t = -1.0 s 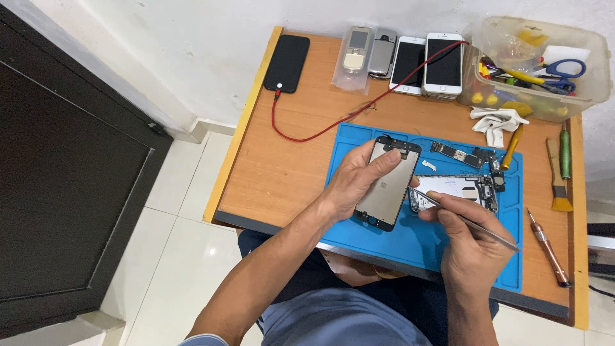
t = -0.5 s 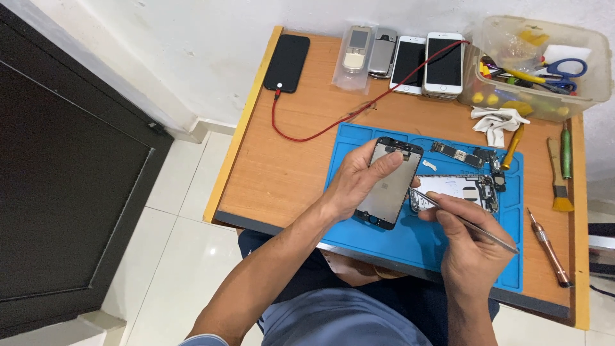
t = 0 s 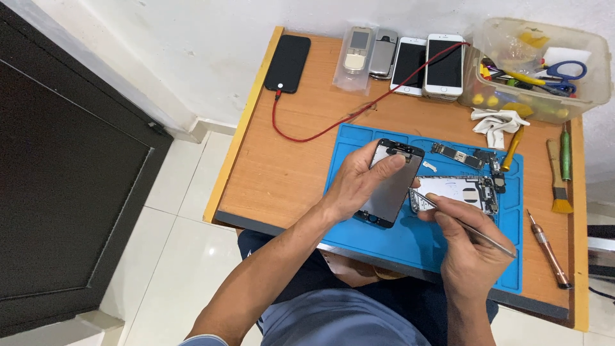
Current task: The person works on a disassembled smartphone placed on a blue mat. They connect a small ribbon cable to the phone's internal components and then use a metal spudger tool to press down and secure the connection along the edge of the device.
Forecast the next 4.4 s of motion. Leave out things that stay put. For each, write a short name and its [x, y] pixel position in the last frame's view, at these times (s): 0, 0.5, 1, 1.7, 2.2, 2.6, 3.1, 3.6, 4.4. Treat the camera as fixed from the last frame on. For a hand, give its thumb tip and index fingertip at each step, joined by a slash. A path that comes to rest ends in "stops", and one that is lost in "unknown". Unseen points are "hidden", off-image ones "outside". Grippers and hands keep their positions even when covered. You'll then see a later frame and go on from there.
black phone screen assembly: [389, 184] [389, 184] [379, 177] [370, 174] [369, 174] [372, 174] [375, 161] [379, 156] [395, 187]
metal tweezers: [463, 223] [462, 225] [470, 224] [454, 226] [450, 228] [441, 226] [448, 226] [428, 214] [457, 185]
left hand: [401, 156]/[404, 160] [402, 158]/[396, 168] [382, 142]/[378, 145] [377, 136]/[402, 141] [376, 135]/[401, 143] [377, 135]/[399, 141] [361, 132]/[371, 127] [360, 133]/[363, 117] [370, 190]/[375, 169]
right hand: [439, 212]/[441, 203] [437, 210]/[437, 202] [447, 212]/[450, 207] [429, 216]/[428, 206] [423, 218]/[422, 211] [420, 214]/[419, 208] [424, 212]/[424, 205] [406, 210]/[402, 202] [436, 196]/[430, 196]

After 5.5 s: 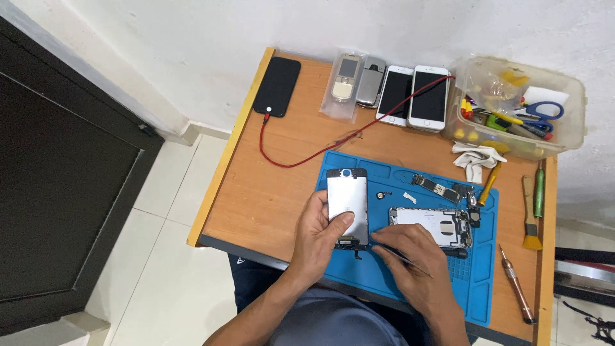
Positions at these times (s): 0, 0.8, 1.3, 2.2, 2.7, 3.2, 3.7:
black phone screen assembly: [348, 209] [358, 214] [360, 216] [357, 214] [358, 217] stops
metal tweezers: [402, 258] [429, 255] [428, 257] [408, 263] [450, 254] [432, 247] [425, 248]
left hand: [351, 214]/[344, 195] [356, 214]/[362, 196] [358, 216]/[362, 194] [356, 216]/[358, 198] [356, 217]/[360, 201] stops
right hand: [376, 249]/[372, 235] [391, 235]/[392, 230] [390, 236]/[391, 231] [379, 242]/[379, 236] [406, 231]/[411, 225] [393, 226]/[395, 221] [389, 227]/[390, 223]

